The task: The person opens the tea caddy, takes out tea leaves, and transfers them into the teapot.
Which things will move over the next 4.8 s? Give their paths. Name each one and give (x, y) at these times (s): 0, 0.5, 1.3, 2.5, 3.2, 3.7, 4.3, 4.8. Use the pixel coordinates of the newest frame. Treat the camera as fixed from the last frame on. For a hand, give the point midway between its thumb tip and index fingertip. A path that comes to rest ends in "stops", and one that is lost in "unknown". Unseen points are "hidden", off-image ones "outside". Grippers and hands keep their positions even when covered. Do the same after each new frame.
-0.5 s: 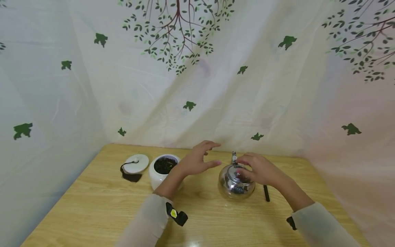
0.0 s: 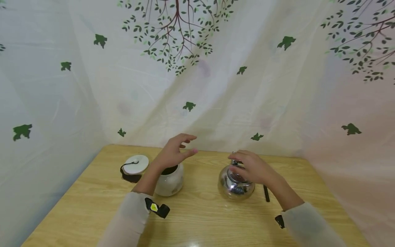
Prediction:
white ceramic tea caddy lid with tassel: (136, 164) (136, 164) (136, 164) (138, 161) (147, 153) (157, 157) (164, 161) (165, 162)
left hand: (198, 144) (172, 142) (145, 153) (140, 156) (149, 148) (157, 153) (165, 157) (167, 158)
right hand: (229, 163) (212, 165) (188, 170) (178, 171) stops

